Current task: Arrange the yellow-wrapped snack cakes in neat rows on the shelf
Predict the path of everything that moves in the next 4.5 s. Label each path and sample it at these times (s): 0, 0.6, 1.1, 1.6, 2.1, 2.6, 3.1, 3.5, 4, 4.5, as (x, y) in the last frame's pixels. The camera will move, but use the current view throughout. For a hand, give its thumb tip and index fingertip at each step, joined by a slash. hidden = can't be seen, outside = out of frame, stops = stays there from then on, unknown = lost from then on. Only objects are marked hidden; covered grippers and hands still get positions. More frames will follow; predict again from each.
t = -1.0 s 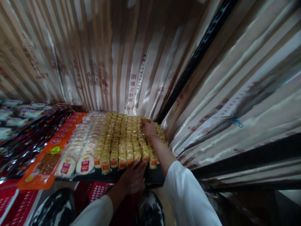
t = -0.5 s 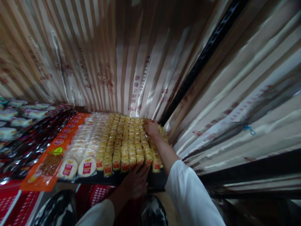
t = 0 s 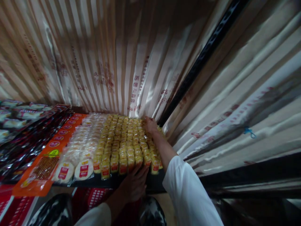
left hand: (146, 185)/(148, 173) (145, 186)/(148, 174) (146, 187)/(149, 175) (152, 189)/(156, 178) (154, 187)/(157, 176) (153, 185)/(156, 173) stops
right hand: (145, 125)/(144, 118) (159, 136)/(158, 130) (156, 172)/(154, 167) (161, 175)/(155, 168) (160, 149)/(156, 143) (148, 137)/(147, 137) (148, 138)/(147, 137) (152, 133)/(150, 132) (149, 132)/(147, 132) (151, 130)/(148, 128)

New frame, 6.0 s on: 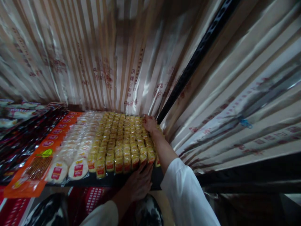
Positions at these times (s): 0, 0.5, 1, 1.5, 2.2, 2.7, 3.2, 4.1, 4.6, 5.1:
left hand: (151, 183)/(153, 171) (151, 186)/(154, 176) (151, 186)/(154, 174) (157, 186)/(159, 172) (158, 186)/(159, 174) (158, 184)/(159, 169) (157, 184)/(158, 169) (158, 184)/(159, 170) (157, 185)/(158, 171) (159, 184)/(160, 169)
right hand: (144, 121)/(144, 115) (162, 166)/(157, 157) (160, 174)/(159, 161) (162, 173)/(158, 161) (159, 150)/(157, 142) (154, 137)/(153, 133) (153, 133)/(152, 130) (150, 127)/(149, 124) (149, 122)/(149, 119) (162, 130)/(163, 124)

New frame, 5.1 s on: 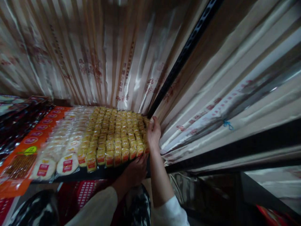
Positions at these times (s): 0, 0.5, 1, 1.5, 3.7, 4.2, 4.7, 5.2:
right hand: (151, 124)/(153, 118) (154, 156)/(157, 148) (153, 151)/(155, 144) (155, 140)/(154, 134) (151, 120)/(146, 119) unknown

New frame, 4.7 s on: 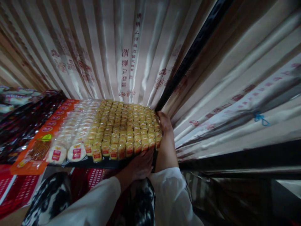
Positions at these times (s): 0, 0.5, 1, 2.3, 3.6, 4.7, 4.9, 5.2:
bunch of yellow-wrapped snack cakes: (122, 128) (122, 129) (121, 132) (117, 132) stops
left hand: (154, 168)/(155, 156) (153, 169)/(156, 159) (137, 183)/(143, 176) (87, 171)/(95, 157) (83, 175)/(94, 160) (81, 169)/(91, 155) (80, 173)/(90, 160) (77, 180)/(89, 167)

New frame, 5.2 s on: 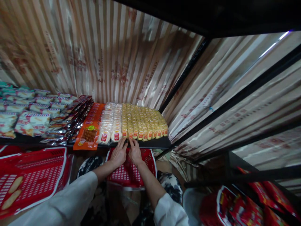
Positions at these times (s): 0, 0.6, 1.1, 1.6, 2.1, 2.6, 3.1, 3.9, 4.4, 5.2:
left hand: (123, 152)/(129, 144) (123, 144)/(127, 135) (122, 144)/(127, 138) (117, 148)/(121, 141) (106, 146)/(107, 136) (106, 143)/(107, 136) (106, 143)/(107, 135) (108, 144)/(111, 136) (124, 137)/(125, 129) (128, 135)/(129, 132)
right hand: (132, 150)/(129, 137) (132, 149)/(130, 137) (131, 148)/(128, 136) (130, 150)/(128, 138) (120, 148)/(115, 137) (118, 147)/(115, 136) (117, 147)/(114, 137) (130, 146)/(126, 137) (132, 147)/(128, 137) (133, 147)/(129, 137)

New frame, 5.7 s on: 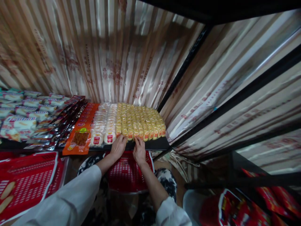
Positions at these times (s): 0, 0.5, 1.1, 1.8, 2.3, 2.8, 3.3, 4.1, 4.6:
left hand: (125, 141)/(128, 138) (138, 150)/(143, 144) (140, 148)/(142, 141) (140, 148)/(142, 139) stops
right hand: (137, 146)/(134, 137) (147, 142)/(146, 135) (131, 125)/(133, 119) (129, 118)/(131, 114) (128, 114)/(130, 110) (126, 110)/(128, 107) (122, 109)/(124, 105) (129, 108)/(132, 106) unknown

